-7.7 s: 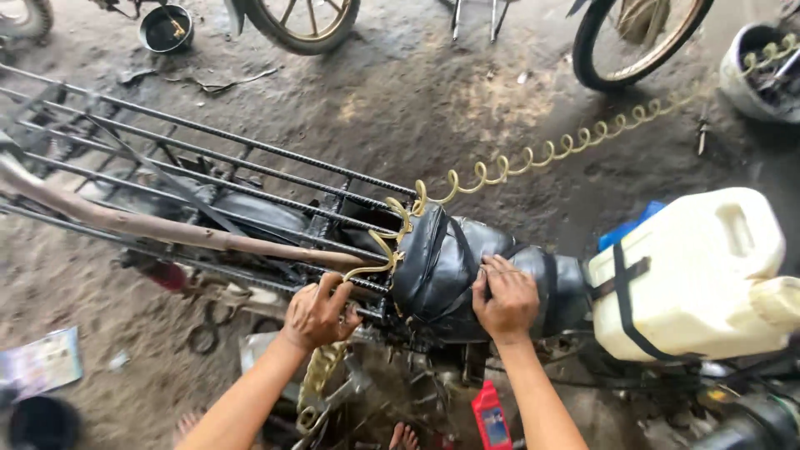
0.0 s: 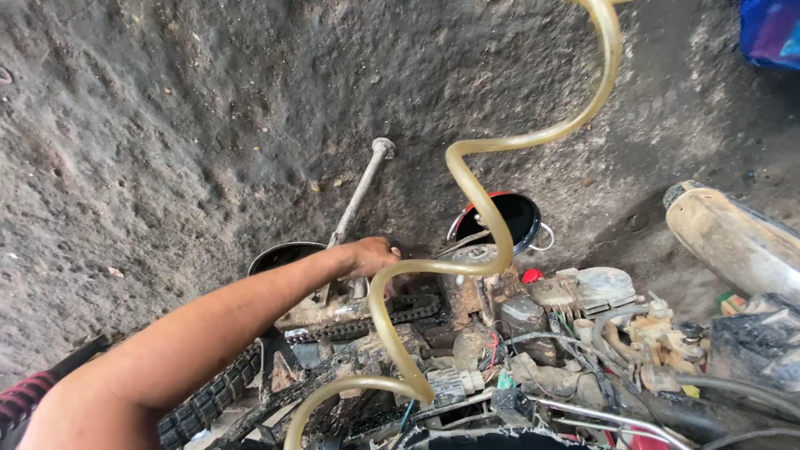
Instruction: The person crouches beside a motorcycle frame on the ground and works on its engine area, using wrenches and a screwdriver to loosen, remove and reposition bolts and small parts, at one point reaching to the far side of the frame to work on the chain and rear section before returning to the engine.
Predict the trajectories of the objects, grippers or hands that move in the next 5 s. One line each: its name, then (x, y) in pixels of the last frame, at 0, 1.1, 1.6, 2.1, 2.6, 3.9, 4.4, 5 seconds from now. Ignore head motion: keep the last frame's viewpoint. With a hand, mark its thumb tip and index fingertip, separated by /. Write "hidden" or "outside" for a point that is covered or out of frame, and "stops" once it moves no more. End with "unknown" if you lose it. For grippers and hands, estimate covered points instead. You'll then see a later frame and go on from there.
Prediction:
red-handled screwdriver: hidden hidden hidden (507, 446) (507, 446) (456, 415) (465, 448) (465, 448)
kick-start lever with ribbed rubber grip: hidden hidden hidden hidden hidden hidden (464, 352) (442, 386)
left hand: (417, 264)/(394, 278) (394, 264)/(356, 251) outside outside outside unknown

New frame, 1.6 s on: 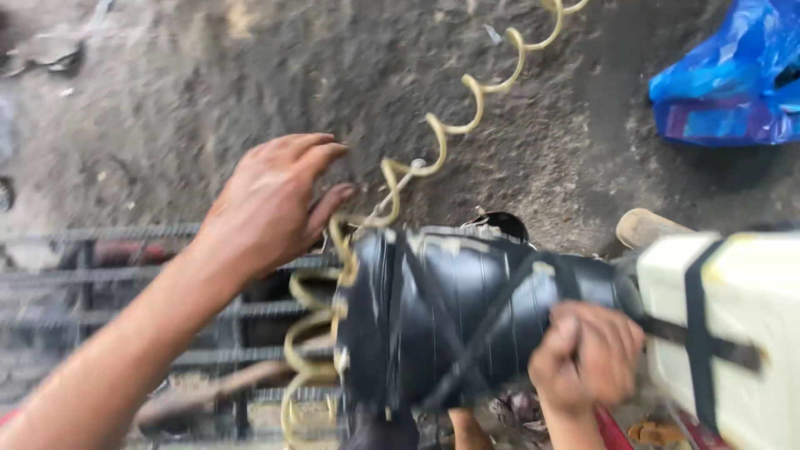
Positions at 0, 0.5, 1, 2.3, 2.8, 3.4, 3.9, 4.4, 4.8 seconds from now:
red-handled screwdriver: hidden (471, 391) (471, 391) (435, 387) stops
kick-start lever with ribbed rubber grip: hidden hidden hidden hidden (449, 355) (426, 351) (385, 426) (381, 417) (397, 370)
left hand: (346, 203)/(335, 167) (290, 339)/(251, 295) (295, 330)/(282, 323) unknown
right hand: (568, 314)/(558, 310) (584, 269)/(584, 281) (562, 292)/(554, 276) (464, 362)/(465, 349) (454, 362)/(460, 354) (424, 362)/(436, 350) (410, 433)/(417, 424) (427, 387)/(416, 369) (427, 360)/(430, 350)

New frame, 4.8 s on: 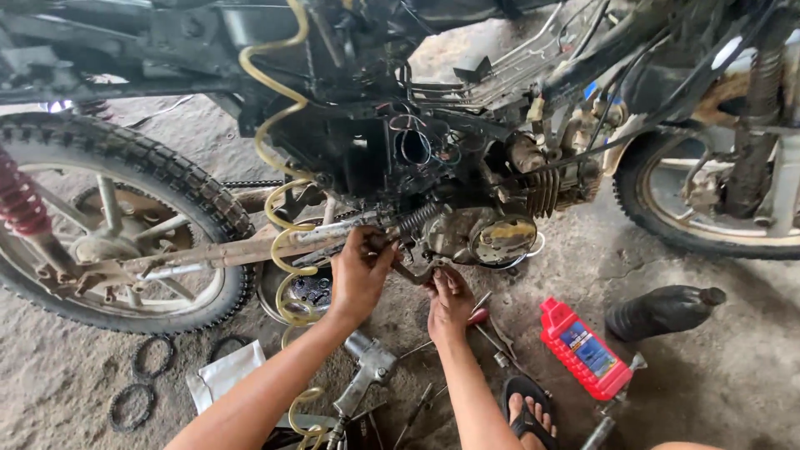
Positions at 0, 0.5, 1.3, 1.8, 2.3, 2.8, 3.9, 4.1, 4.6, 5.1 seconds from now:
kick-start lever with ribbed rubber grip: (400, 245) (405, 240) (411, 240) (410, 239) (419, 220) (399, 264) (408, 273) (418, 267) (411, 254) (414, 263)
dark T-handle socket wrench: hidden hidden hidden hidden hidden hidden hidden hidden outside (467, 337)
left hand: (391, 247)/(381, 235) (397, 243)/(386, 230) (408, 243)/(399, 228) (405, 246)/(399, 235) (415, 240)/(403, 216) (396, 280)/(395, 272) (402, 287)/(398, 259) (410, 285)/(407, 251) (403, 274)/(402, 241) (403, 276)/(402, 258)
right hand: (439, 274)/(441, 268) (436, 274)/(438, 269) (434, 270)/(436, 267) (434, 270)/(436, 269) (444, 315)/(445, 322) (428, 342)/(427, 347) outside outside outside (481, 349)/(479, 339)

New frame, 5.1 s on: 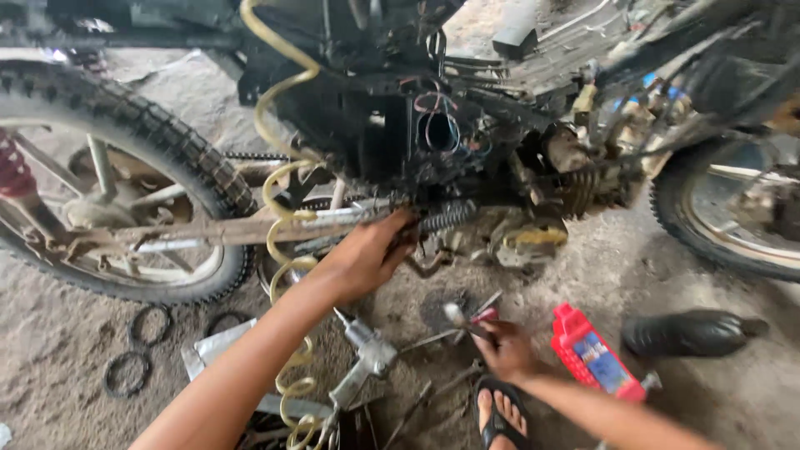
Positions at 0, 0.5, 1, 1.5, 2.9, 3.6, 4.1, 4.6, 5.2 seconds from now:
kick-start lever with ribbed rubber grip: (422, 235) (439, 231) (437, 231) (441, 228) (431, 234) (428, 233) (427, 231) (427, 231) (433, 236)
dark T-handle socket wrench: (468, 324) (446, 288) (452, 285) (440, 371) (378, 426) stops
left hand: (408, 248)/(409, 227) (425, 247)/(431, 221) (425, 249)/(431, 219) (433, 239)/(425, 221) (429, 236)/(424, 237) (426, 239)/(423, 237) (425, 239)/(424, 235) (422, 242)/(423, 243) (398, 243)/(390, 220)
right hand: (478, 336)/(478, 325) (438, 289)/(435, 302) (444, 288)/(440, 301) (419, 383)/(420, 389) (457, 342)/(454, 336) (456, 268)/(450, 258) (457, 264)/(451, 252) (444, 261)/(453, 257) (435, 425)/(424, 418)

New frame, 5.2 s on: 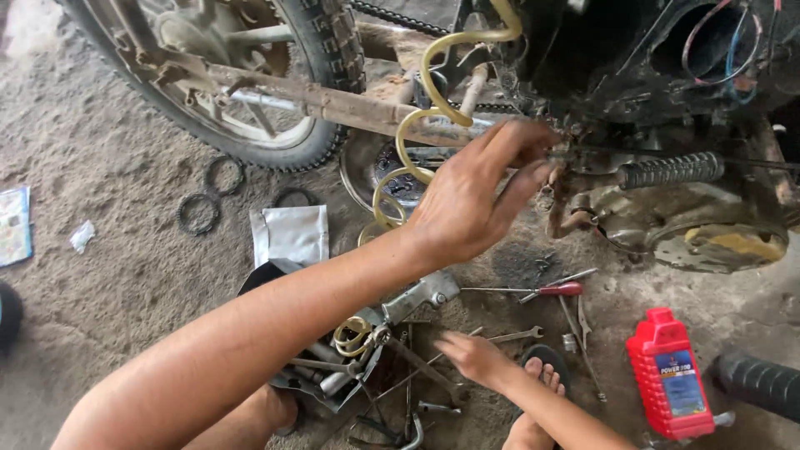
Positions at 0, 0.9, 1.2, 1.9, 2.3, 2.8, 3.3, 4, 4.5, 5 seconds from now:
kick-start lever with ribbed rubber grip: (612, 181) (693, 176) (699, 136) (717, 151) (724, 143) (713, 145) (732, 149) outside outside (799, 171)
dark T-handle socket wrench: (422, 365) outside outside outside outside outside outside outside outside outside
long thin silver T-handle wrench: (419, 371) (501, 397) outside outside outside outside outside outside hidden hidden
left hand: (547, 171)/(546, 132) (701, 209)/(686, 134) (683, 172)/(654, 108) outside/(771, 78) (785, 112)/(769, 78) (784, 110)/(754, 83) (796, 120)/(758, 97) outside/(789, 71) outside outside
right hand: (449, 353)/(439, 342) (555, 411)/(547, 364) (664, 346)/(662, 330) outside outside outside outside outside outside outside

